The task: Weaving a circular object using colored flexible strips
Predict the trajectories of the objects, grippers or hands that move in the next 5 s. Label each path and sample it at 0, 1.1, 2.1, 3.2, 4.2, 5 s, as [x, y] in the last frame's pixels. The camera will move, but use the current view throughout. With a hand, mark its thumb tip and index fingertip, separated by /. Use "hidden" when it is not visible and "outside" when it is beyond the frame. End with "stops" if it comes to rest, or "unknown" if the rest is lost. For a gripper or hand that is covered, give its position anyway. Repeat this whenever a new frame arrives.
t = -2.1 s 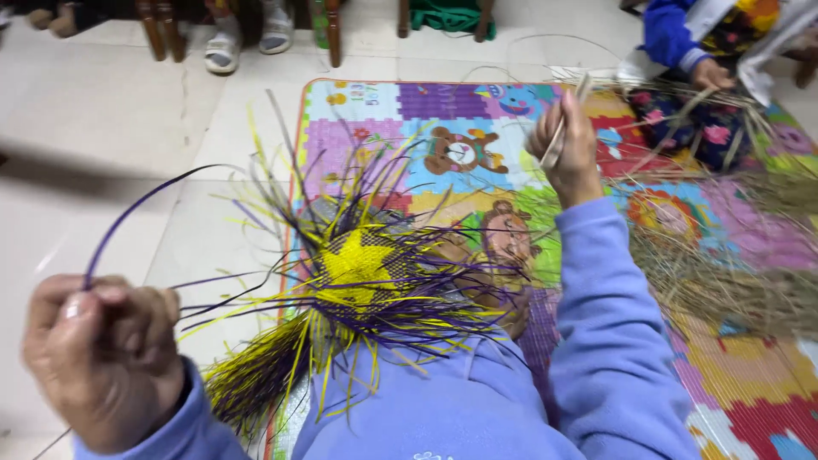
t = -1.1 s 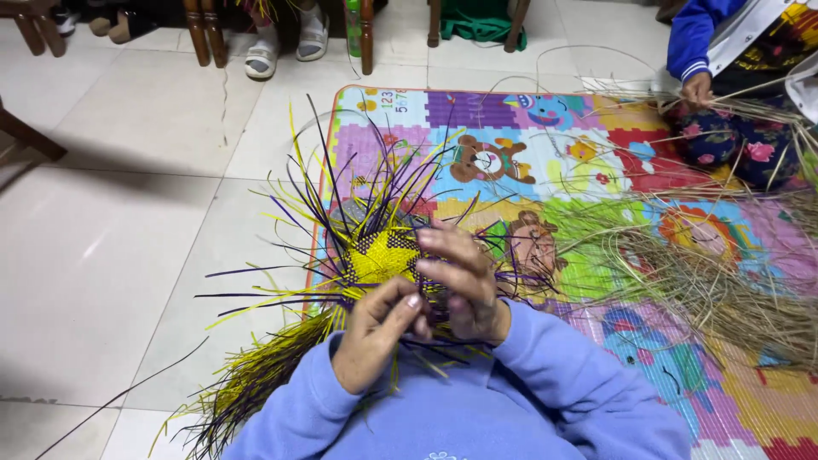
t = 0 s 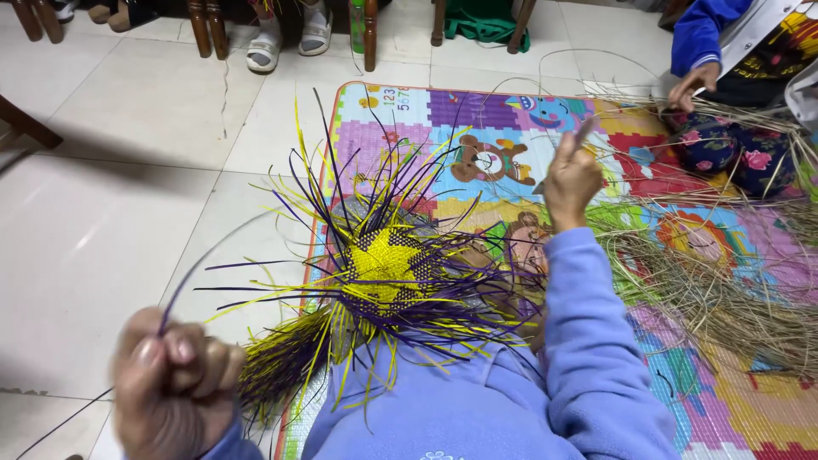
long purple strip: [204, 259] [133, 213] [350, 342] [415, 295] [426, 260] [457, 281]
flat metal scraper blade: [569, 151] [580, 124] [485, 286] [418, 258] [566, 173] [594, 231]
left hand: [181, 342]/[191, 330] [138, 308]/[149, 307] [427, 295]/[420, 287] [422, 301]/[426, 308] [317, 327]/[320, 344] [403, 310]/[407, 308]
right hand: [567, 136]/[555, 172] [572, 108]/[560, 148] [454, 280]/[437, 271] [405, 256]/[429, 264] [560, 159]/[561, 195] [583, 208]/[553, 216]

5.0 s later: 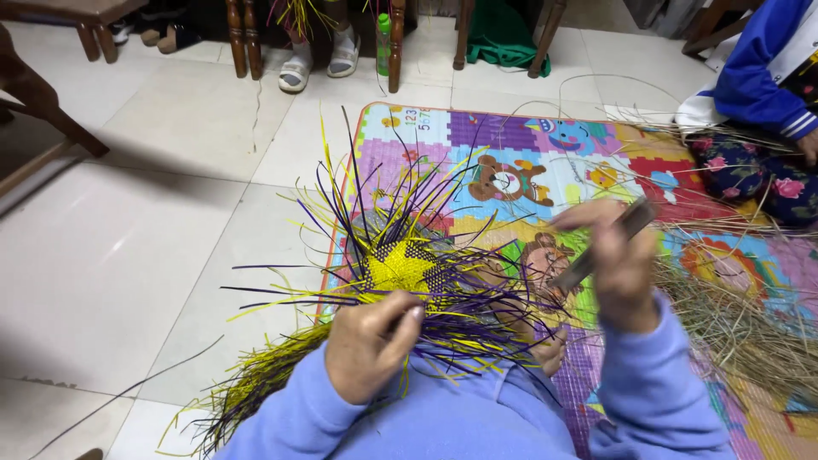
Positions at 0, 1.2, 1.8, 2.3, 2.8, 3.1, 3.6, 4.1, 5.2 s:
long purple strip: [467, 289] [453, 294] [448, 297] [489, 307] [449, 316] [459, 303] [453, 278] [380, 324] [429, 274]
flat metal scraper blade: [603, 245] [495, 262] [665, 246] [630, 312] [456, 320] [477, 256] [583, 195] [740, 232] [517, 202]
left hand: [413, 315]/[417, 313] [426, 325]/[419, 332] [332, 322]/[330, 332] [430, 340]/[432, 334] [456, 345]/[456, 329] [444, 336]/[443, 342] [370, 339]/[368, 344] [309, 368]/[311, 376] [372, 323]/[371, 329]
right hand: [592, 222]/[563, 229] [485, 234]/[487, 250] [663, 229]/[645, 258] [601, 312]/[582, 295] [449, 312]/[463, 319] [466, 243]/[476, 252] [579, 180]/[585, 218] [742, 206]/[727, 250] [509, 188]/[519, 218]

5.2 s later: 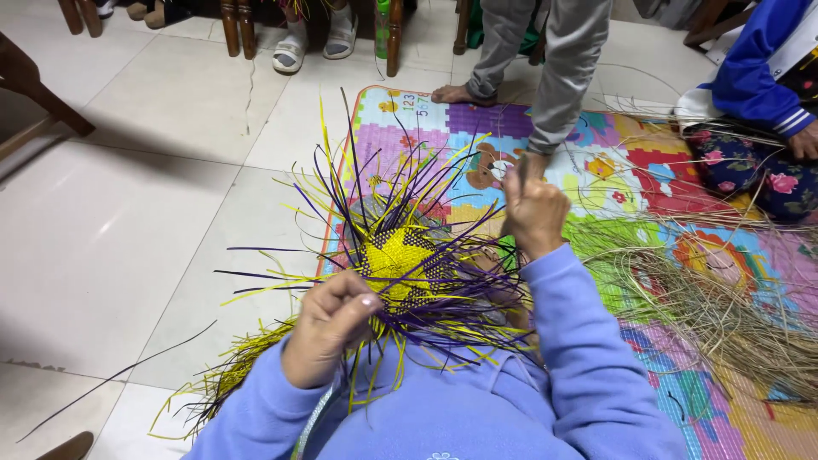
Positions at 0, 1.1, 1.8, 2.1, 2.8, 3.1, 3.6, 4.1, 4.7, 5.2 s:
yellow and purple woven disc: [403, 264] [403, 264] [403, 264] [403, 264] [403, 264] [394, 249] [441, 253] [489, 262] [483, 265] [478, 259]
long purple strip: [428, 256] [441, 273] [406, 278] [404, 273] [395, 270] [364, 270] [398, 255] [455, 261] [412, 256] [385, 267]
left hand: [371, 303]/[369, 309] [378, 289]/[380, 284] [386, 289]/[383, 292] [346, 275]/[350, 279] [353, 285]/[357, 290] [346, 282]/[353, 292] [318, 270]/[345, 273] [447, 272]/[446, 269] [377, 268]/[379, 268] [334, 295]/[335, 297]
right hand: [511, 171]/[519, 202] [538, 255]/[539, 234] [432, 298]/[424, 297] [462, 277]/[461, 281] [462, 205]/[437, 188] [388, 269]/[377, 261] [451, 247]/[444, 244] [475, 256]/[469, 252] [472, 249]/[473, 240] [460, 240]/[461, 232]

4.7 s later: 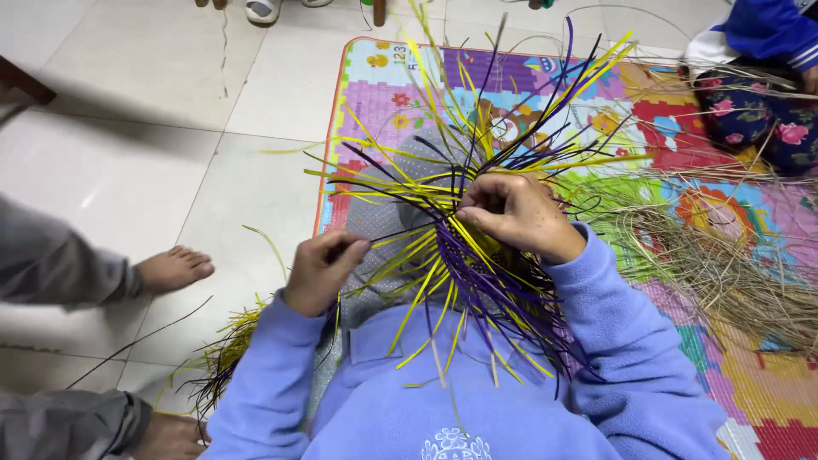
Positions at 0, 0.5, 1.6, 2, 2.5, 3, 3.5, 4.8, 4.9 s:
yellow and purple woven disc: [479, 236] [474, 231] [464, 223] [467, 229] [462, 235] [462, 240] [461, 239] [448, 238] [450, 239]
long purple strip: [403, 233] [375, 245] [364, 247] [362, 254] [372, 258] hidden hidden hidden hidden
left hand: [366, 248]/[368, 246] [323, 276]/[325, 277] [307, 287]/[302, 277] [303, 291]/[303, 282] [322, 244]/[322, 232] [418, 223]/[417, 218] [412, 226]/[412, 221] [369, 220]/[364, 218] [336, 226]/[336, 225]
right hand: [467, 223]/[468, 213] [454, 214]/[455, 204] [445, 208]/[449, 198] [450, 208]/[454, 202] [446, 210]/[451, 204] [440, 215]/[445, 209] [438, 216]/[443, 212] [421, 222]/[422, 223] [422, 223]/[423, 224]

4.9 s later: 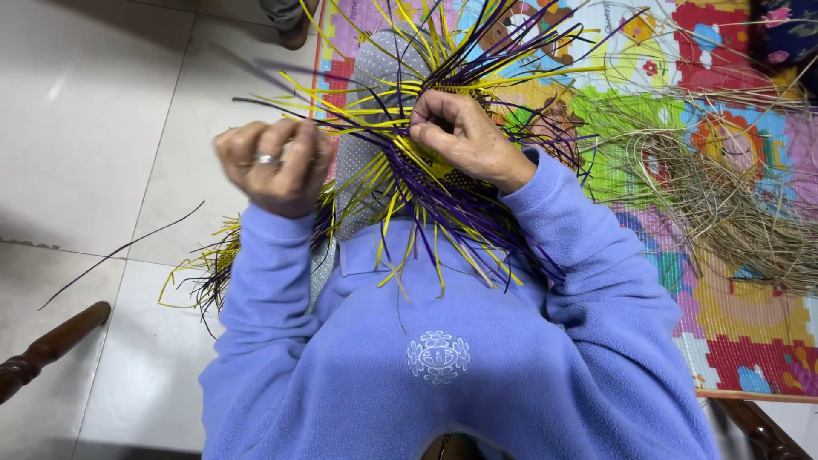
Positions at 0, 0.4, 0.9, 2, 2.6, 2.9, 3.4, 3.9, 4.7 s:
yellow and purple woven disc: [446, 156] [454, 151] [446, 154] [445, 154] [447, 153] [447, 145] [437, 142] stops
left hand: [312, 129]/[311, 127] [62, 216]/[76, 223] [377, 157]/[376, 152] [392, 155]/[384, 152] [407, 142]/[409, 131] [404, 144]/[396, 147] [381, 152]/[380, 149] [388, 154]/[391, 141] [391, 146]/[387, 142]
right hand: [415, 135]/[416, 136] [434, 131]/[436, 135] [427, 133]/[431, 128] [427, 132]/[428, 126] [429, 133]/[429, 125] [431, 126]/[436, 117] [553, 19]/[553, 21] [408, 138]/[401, 131] [402, 134]/[397, 134]

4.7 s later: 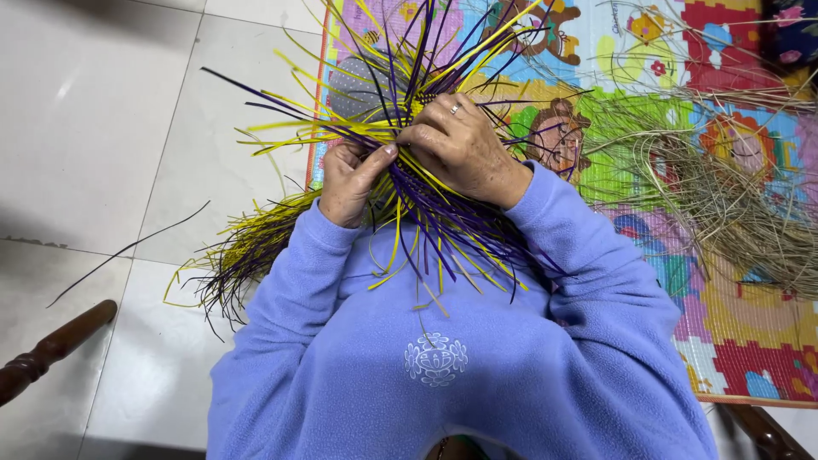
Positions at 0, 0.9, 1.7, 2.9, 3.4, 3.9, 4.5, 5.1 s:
yellow and purple woven disc: [441, 143] [435, 145] [441, 134] [442, 147] [452, 135] [450, 131] [451, 128] [457, 128]
left hand: [396, 145]/[392, 142] [381, 158]/[383, 148] [399, 146]/[393, 144] [397, 155]/[393, 153] [407, 149]/[402, 149] [408, 149]/[403, 148] [403, 145]/[397, 147] [404, 142]/[398, 144]

